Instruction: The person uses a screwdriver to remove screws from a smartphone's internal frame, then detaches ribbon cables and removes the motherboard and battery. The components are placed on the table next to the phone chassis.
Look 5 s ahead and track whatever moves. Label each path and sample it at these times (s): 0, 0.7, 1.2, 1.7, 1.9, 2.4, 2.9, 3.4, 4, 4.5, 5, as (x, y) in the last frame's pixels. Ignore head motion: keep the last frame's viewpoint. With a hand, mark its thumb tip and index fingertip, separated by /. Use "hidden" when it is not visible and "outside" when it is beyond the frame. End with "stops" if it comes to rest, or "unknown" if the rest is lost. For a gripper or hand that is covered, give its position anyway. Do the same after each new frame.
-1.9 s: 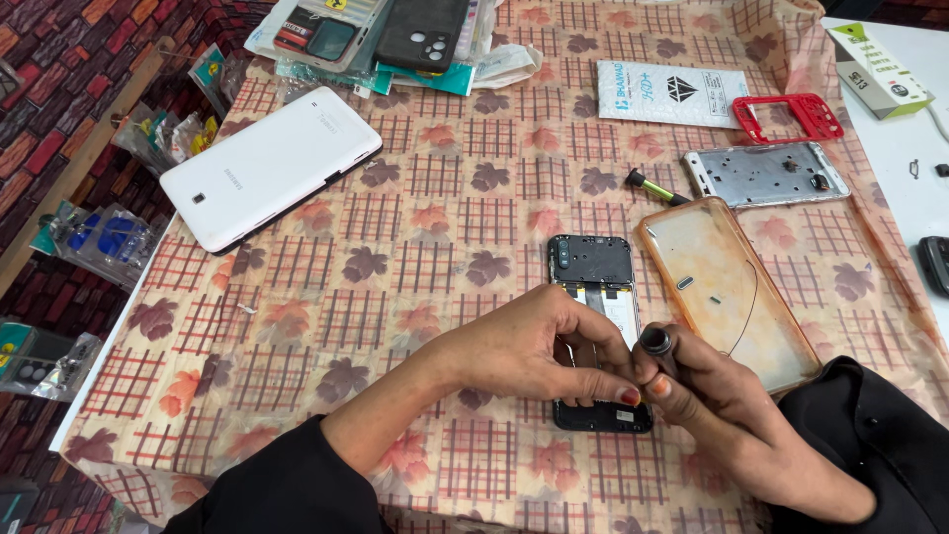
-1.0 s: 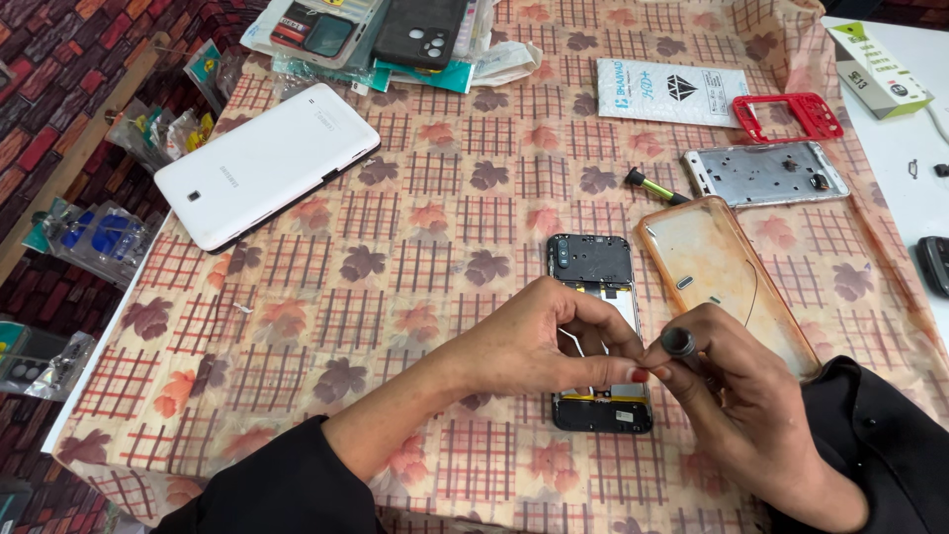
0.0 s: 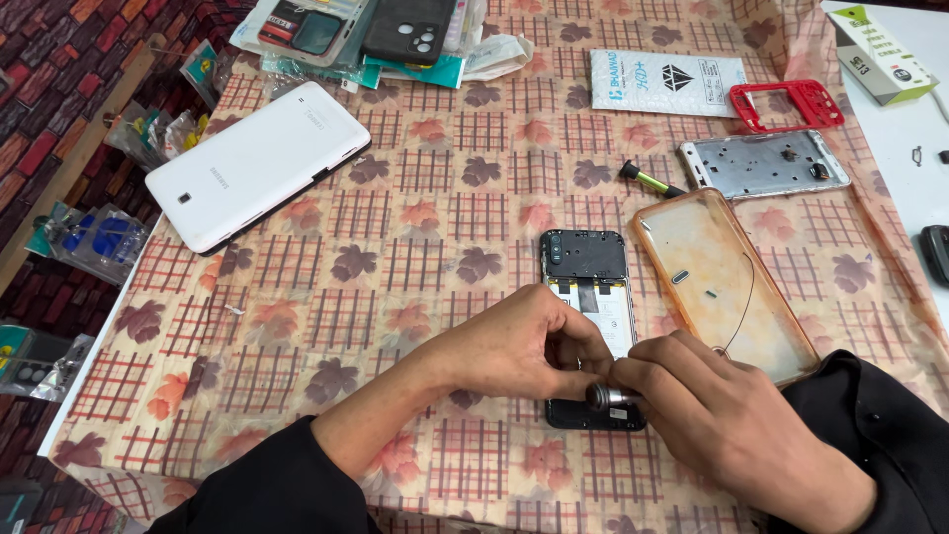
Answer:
silver precision screwdriver: (623, 398) (608, 440) (587, 433) (614, 386) (671, 362) (672, 391) (651, 412) (626, 426) (639, 438) (636, 437) (658, 426)
left hand: (596, 394)/(603, 382) (564, 402)/(577, 394) (548, 417)/(547, 402) (551, 419)/(542, 397) (555, 419)/(551, 402) (556, 421)/(554, 404) (554, 420)/(552, 403) (550, 417)/(553, 402) (555, 421)/(552, 404) stops
right hand: (654, 403)/(623, 365) (618, 448)/(607, 415) (616, 453)/(600, 418) (642, 414)/(602, 361) (670, 404)/(667, 321) (657, 416)/(702, 365) (652, 430)/(683, 396) (634, 450)/(645, 425) (623, 457)/(702, 408) (620, 456)/(683, 427) (610, 446)/(691, 398)

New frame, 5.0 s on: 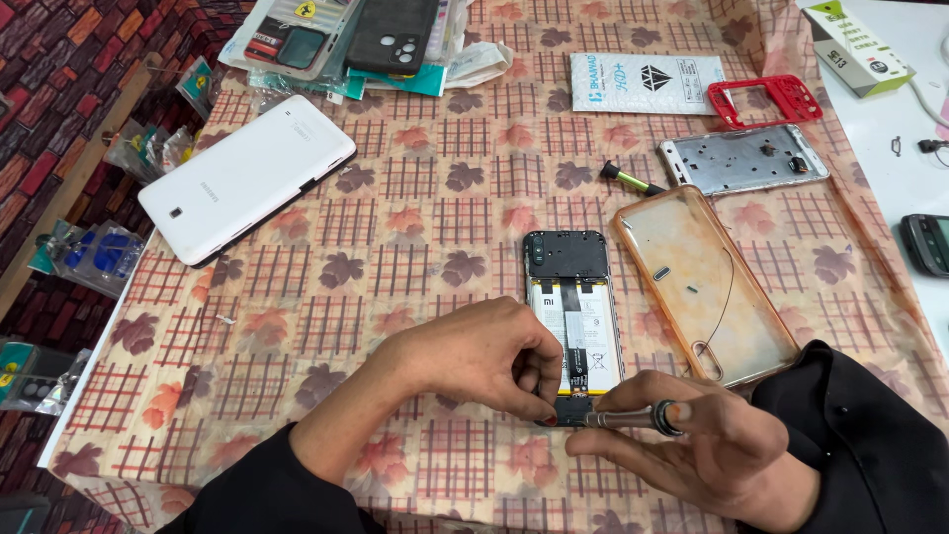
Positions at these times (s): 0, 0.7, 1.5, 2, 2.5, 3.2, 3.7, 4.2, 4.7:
silver precision screwdriver: (626, 420) (669, 323) (649, 360) (643, 383) (651, 381) (646, 373) (651, 378) (655, 372) (725, 288)
left hand: (537, 419)/(533, 403) (572, 392)/(563, 378) (577, 381)/(562, 367) (583, 380)/(575, 365) (583, 422)/(570, 379) (578, 397)/(573, 381) (597, 413)/(597, 392) (603, 411)/(601, 394) (606, 395)/(610, 375)
right hand: (584, 442)/(653, 390) (655, 360)/(710, 279) (634, 391)/(691, 334) (637, 426)/(670, 371) (648, 426)/(697, 375) (656, 406)/(685, 360) (653, 408)/(691, 362) (672, 387)/(706, 351) (750, 280)/(806, 247)

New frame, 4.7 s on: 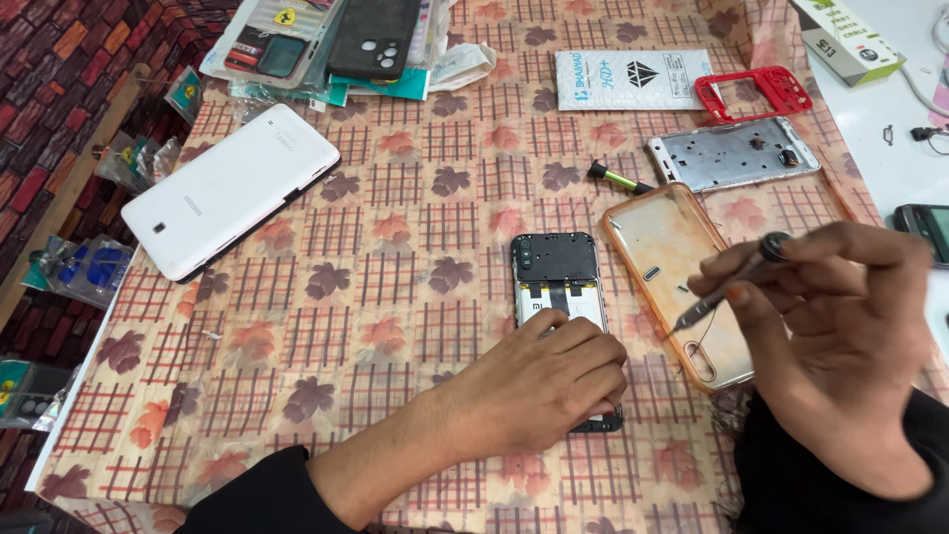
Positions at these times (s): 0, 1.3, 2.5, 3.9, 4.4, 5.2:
silver precision screwdriver: (721, 291) (663, 323) (655, 361) (728, 265) (690, 286) (708, 258)
orange translucent phone case: (687, 285) (662, 319) (678, 322) stops
narrow black speaker cover: (590, 423) (596, 413) (611, 365) (643, 263) (618, 309) (639, 284)
small charging circuit board: hidden hidden (588, 417) (588, 417) (594, 414) (593, 281)
left hand: (604, 400)/(608, 380) (597, 387)/(599, 367) (597, 366)/(589, 355) (650, 326)/(648, 323) (584, 441)/(604, 398) (590, 286)/(595, 259)
right hand: (747, 282)/(803, 248) (654, 347)/(635, 332) (618, 381)/(616, 385) (695, 279)/(692, 272) (665, 303)/(658, 317) (691, 283)/(681, 296)

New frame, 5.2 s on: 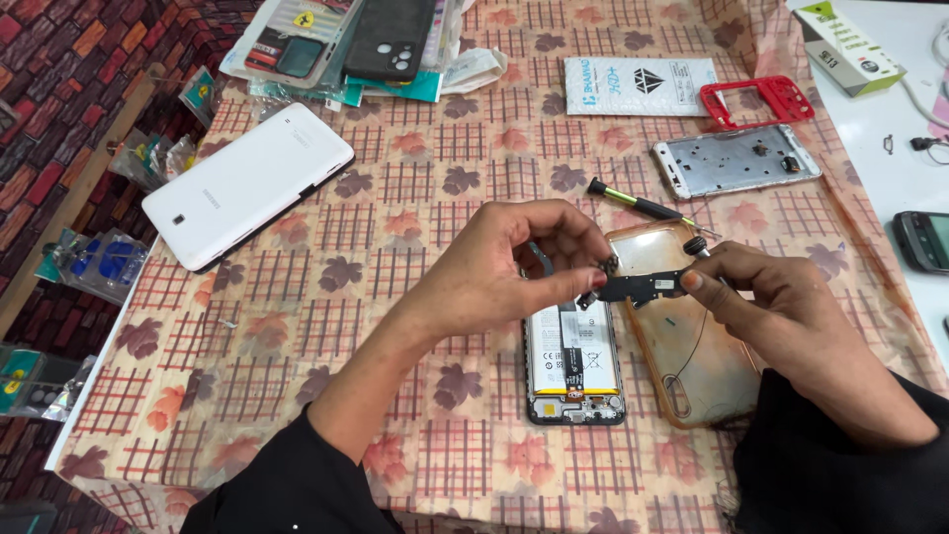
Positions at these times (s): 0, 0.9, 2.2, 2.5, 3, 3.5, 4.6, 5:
silver precision screwdriver: (709, 263) (768, 262) (690, 300) (706, 299) (725, 278) (655, 299) (666, 302) (659, 312)
opened smartphone chassis: (571, 329) (571, 329) (571, 329) (569, 330) (578, 358) (580, 399) stops
narrow black speaker cover: (641, 286) (667, 264) (445, 314) stops
small charging circuit board: (596, 282) (594, 278) (498, 350) (498, 350) (498, 350) hidden hidden hidden
black motherboard cover: (560, 255) (560, 255) (560, 255) (563, 260) (566, 282) (579, 319) (589, 322) (589, 321)
left hand: (594, 286)/(598, 260) (604, 270)/(607, 260) (544, 267)/(517, 277) (545, 269)/(539, 232) (534, 309)/(530, 268) (573, 349)/(560, 300) (596, 344)/(598, 298) (596, 341)/(608, 297)
right hand: (691, 287)/(681, 300) (719, 282)/(719, 264) (657, 320)/(656, 309) (681, 308)/(648, 279) (718, 295)/(731, 250) (662, 304)/(701, 262) (671, 308)/(723, 273) (643, 335)/(696, 285)

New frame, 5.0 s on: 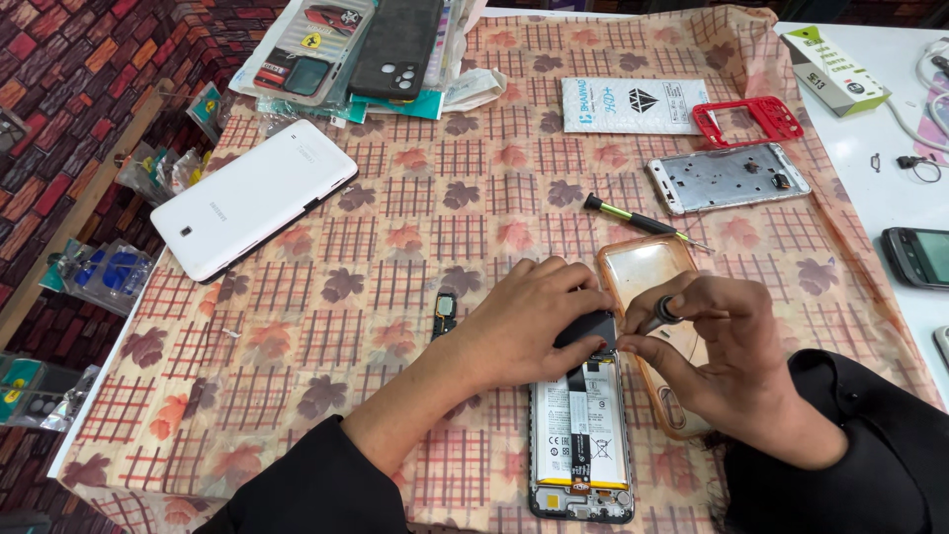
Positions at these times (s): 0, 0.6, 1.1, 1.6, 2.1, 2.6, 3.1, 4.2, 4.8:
silver precision screwdriver: (652, 322) (664, 322) (657, 309) (653, 313) (656, 311) (646, 311) (657, 306) (696, 271) (693, 283)
left hand: (592, 351)/(604, 308) (594, 358)/(602, 343) (601, 349)/(607, 329) (599, 353)/(608, 338) (603, 350)/(614, 332) (603, 349)/(620, 310) (602, 349)/(604, 319) (602, 354)/(612, 336) (598, 351)/(610, 331)
right hand: (637, 344)/(687, 296) (649, 347)/(701, 296) (649, 332)/(697, 282) (661, 333)/(694, 287) (663, 333)/(700, 289) (646, 344)/(680, 285) (642, 337)/(687, 273) (695, 289)/(741, 231) (686, 300)/(731, 242)

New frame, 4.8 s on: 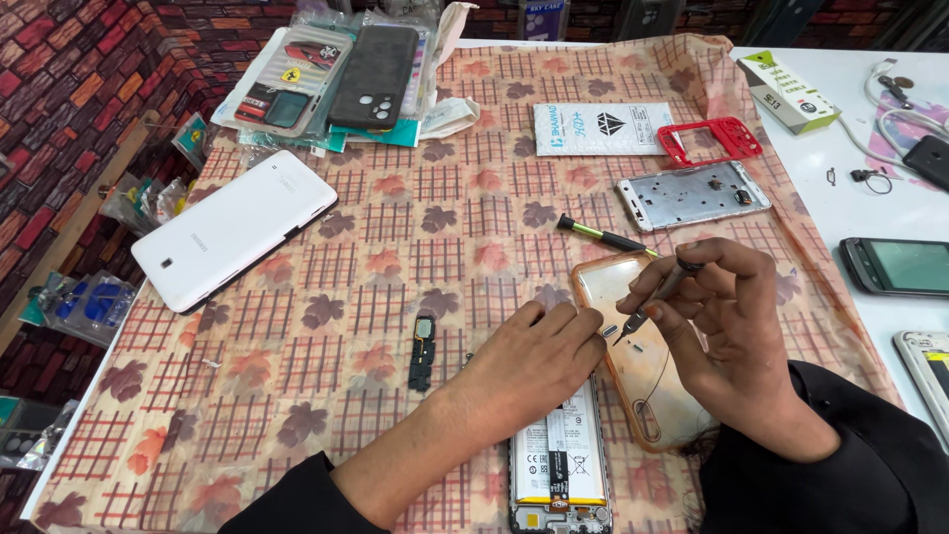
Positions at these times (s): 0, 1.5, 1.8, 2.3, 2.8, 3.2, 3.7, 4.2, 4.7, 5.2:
silver precision screwdriver: (655, 298) (625, 347) (626, 346) (617, 360) (589, 377) (600, 376) (604, 358) (610, 361) (590, 366) (587, 364)
opened smartphone chassis: (556, 423) (558, 434) (557, 457) stops
black motherboard cover: hidden (552, 355) (555, 377) (555, 375) (549, 374) (550, 375) (554, 381) (557, 388) (545, 375) (544, 379)
left hand: (571, 366)/(583, 346) (534, 386)/(517, 346) (535, 411)/(518, 364) (535, 408)/(521, 366) (537, 407)/(523, 366) (546, 408)/(533, 362) (551, 416)/(532, 369) (556, 424)/(542, 369) (518, 408)/(510, 366) (513, 409)/(500, 369)
right hand: (651, 314)/(687, 258) (615, 366)/(668, 314) (616, 361)/(669, 317) (603, 391)/(640, 335) (594, 410)/(614, 358) (596, 410)/(630, 353) (602, 390)/(633, 330) (608, 390)/(636, 335) (578, 406)/(608, 338) (585, 397)/(610, 332)

